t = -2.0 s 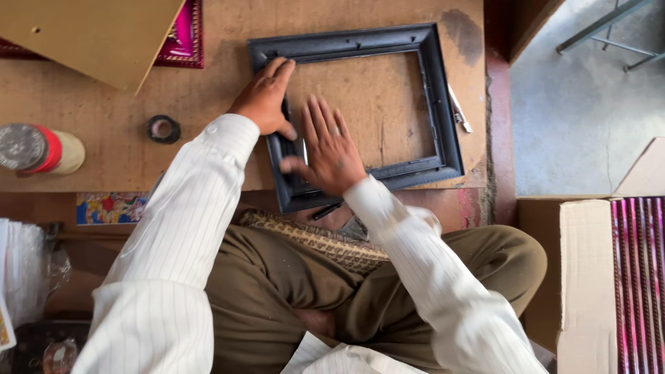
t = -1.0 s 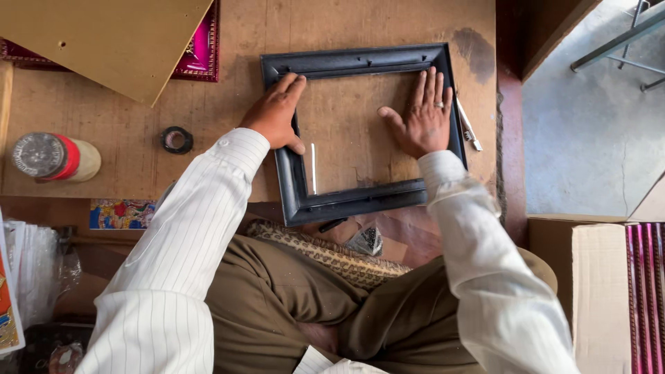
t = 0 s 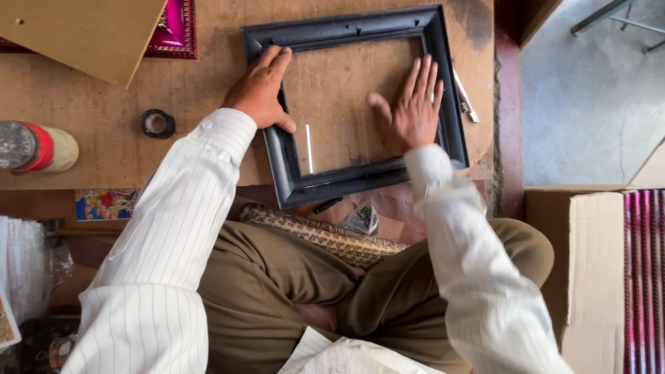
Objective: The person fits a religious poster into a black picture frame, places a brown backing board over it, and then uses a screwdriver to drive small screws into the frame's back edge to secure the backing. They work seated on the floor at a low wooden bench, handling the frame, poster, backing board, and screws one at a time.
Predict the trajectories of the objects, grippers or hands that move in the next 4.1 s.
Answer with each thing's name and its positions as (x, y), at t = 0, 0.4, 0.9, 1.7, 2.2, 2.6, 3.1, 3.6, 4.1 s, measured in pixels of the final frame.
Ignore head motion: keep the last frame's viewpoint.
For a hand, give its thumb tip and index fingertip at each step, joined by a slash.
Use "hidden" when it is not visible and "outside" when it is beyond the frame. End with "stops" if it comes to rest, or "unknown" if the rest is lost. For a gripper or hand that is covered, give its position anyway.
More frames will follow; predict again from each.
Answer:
black picture frame with magenta and gold front: (355, 105) (352, 107) (359, 102) (349, 102) (350, 101) (336, 97) (329, 105) stops
left hand: (289, 132)/(284, 48) (290, 129)/(284, 46) (296, 127)/(289, 48) (281, 125)/(276, 46) (285, 110)/(267, 27) (256, 138)/(235, 115) (344, 250)/(348, 242) (325, 252)/(328, 246) (272, 170)/(256, 151)
right hand: (372, 97)/(423, 63) (368, 162)/(428, 128) (368, 85)/(409, 37) (308, 220)/(330, 154) (437, 149)/(471, 137) (430, 150)/(437, 146) (562, 167)/(596, 147) (463, 282)/(471, 269) (497, 210)/(507, 197)

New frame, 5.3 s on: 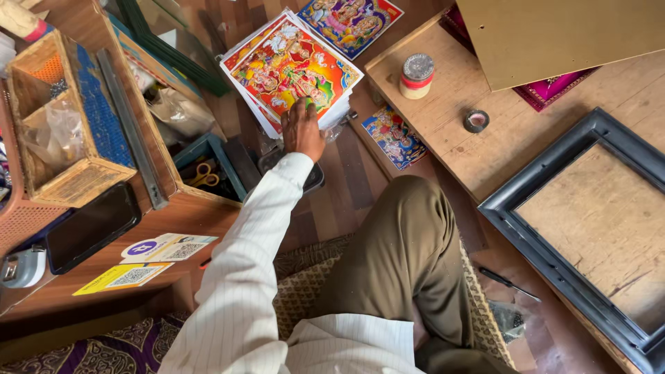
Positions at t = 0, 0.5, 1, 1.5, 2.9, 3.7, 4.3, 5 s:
black picture frame with magenta and gold front: (603, 234) (603, 234) (603, 234) (603, 234) (603, 234) (598, 243) (610, 238) (615, 243)
orange religious poster with white back: (291, 75) (278, 65) (435, 6) outside (627, 238) (599, 242) (612, 238) (618, 241)
left hand: (324, 131)/(313, 104) (286, 96)/(284, 93) (423, 17)/(416, 15) outside (531, 202)/(521, 192) (523, 189)/(522, 162) (526, 188)/(526, 164) (531, 191)/(524, 157)

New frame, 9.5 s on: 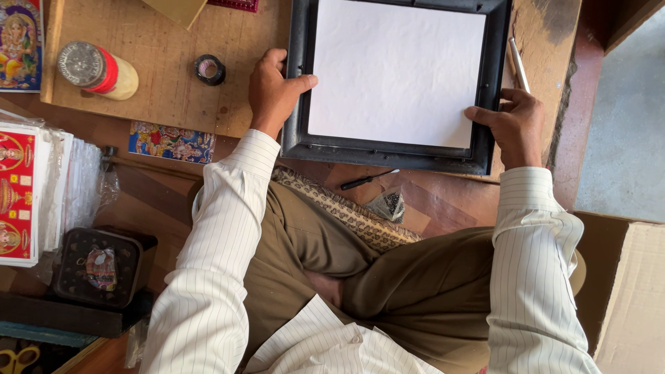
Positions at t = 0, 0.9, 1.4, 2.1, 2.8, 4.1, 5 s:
black picture frame with magenta and gold front: (396, 73) (389, 168) (389, 168) (389, 168) (389, 168) (389, 168) hidden
brown backing board: (179, 9) outside outside (446, 51) (434, 58) (421, 57) (399, 73)
left hand: (314, 79)/(290, 57) outside outside (272, 73)/(267, 64) (294, 69)/(295, 64) (305, 84)/(297, 67) (303, 78)/(291, 72)
right hand: (469, 114)/(495, 94) (509, 79)/(527, 70) (567, 51)/(545, 52) (589, 84)/(576, 54) (560, 81)/(544, 56) (533, 87)/(551, 35) (497, 94)/(513, 69)

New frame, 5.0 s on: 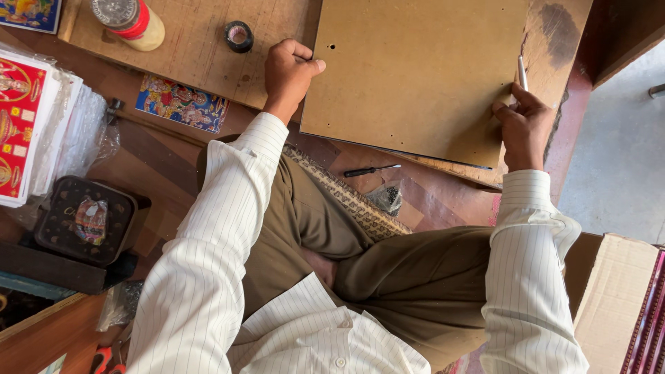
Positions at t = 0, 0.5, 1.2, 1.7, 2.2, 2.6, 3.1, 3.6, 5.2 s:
black picture frame with magenta and gold front: hidden hidden hidden (430, 176) (452, 200) (441, 201) (426, 200) (424, 201) (350, 195)
orange religious poster with white back: hidden hidden hidden (435, 175) (451, 208) (441, 209) (428, 208) (428, 209) (352, 199)
left hand: (321, 63)/(310, 56) (319, 61)/(308, 52) (333, 57)/(318, 42) (279, 105)/(271, 109) (268, 153)/(257, 139) (265, 167)/(242, 148) (255, 153)/(246, 128) (261, 165)/(248, 136) unknown
right hand: (497, 106)/(514, 85) (492, 99)/(511, 91) (492, 99)/(501, 100) (566, 205)/(595, 180) (574, 239)/(617, 231) (576, 256)/(614, 251) (585, 246)/(616, 242) (579, 237)/(612, 229) (573, 240)/(591, 235)

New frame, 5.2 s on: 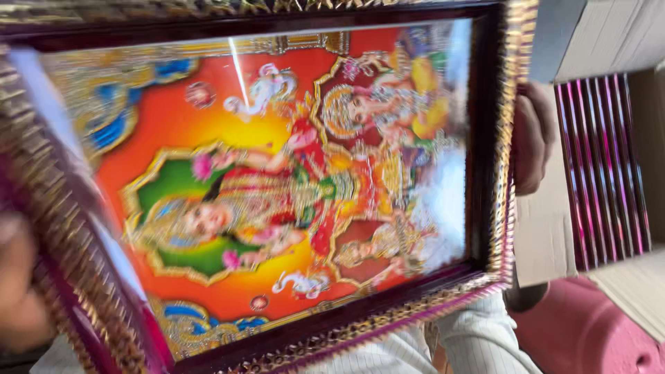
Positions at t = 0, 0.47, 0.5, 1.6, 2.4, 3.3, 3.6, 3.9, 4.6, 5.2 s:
black picture frame with magenta and gold front: (270, 182) (304, 51) (299, 51) (254, 360) hidden hidden hidden hidden (274, 360) outside
orange religious poster with white back: (275, 185) hidden hidden (243, 341) hidden hidden hidden hidden (271, 347) (263, 373)
brown backing board: hidden (299, 96) (295, 100) hidden (222, 89) (227, 83) (232, 95) (221, 78) hidden hidden
right hand: (484, 119)/(498, 107) (388, 84)/(391, 80) (385, 87)/(388, 84) (462, 218)/(489, 191) (328, 83)/(343, 83) (332, 91)/(355, 74) (329, 89)/(341, 82) (339, 83)/(348, 68) (465, 244)/(492, 221) (465, 253)/(485, 230)

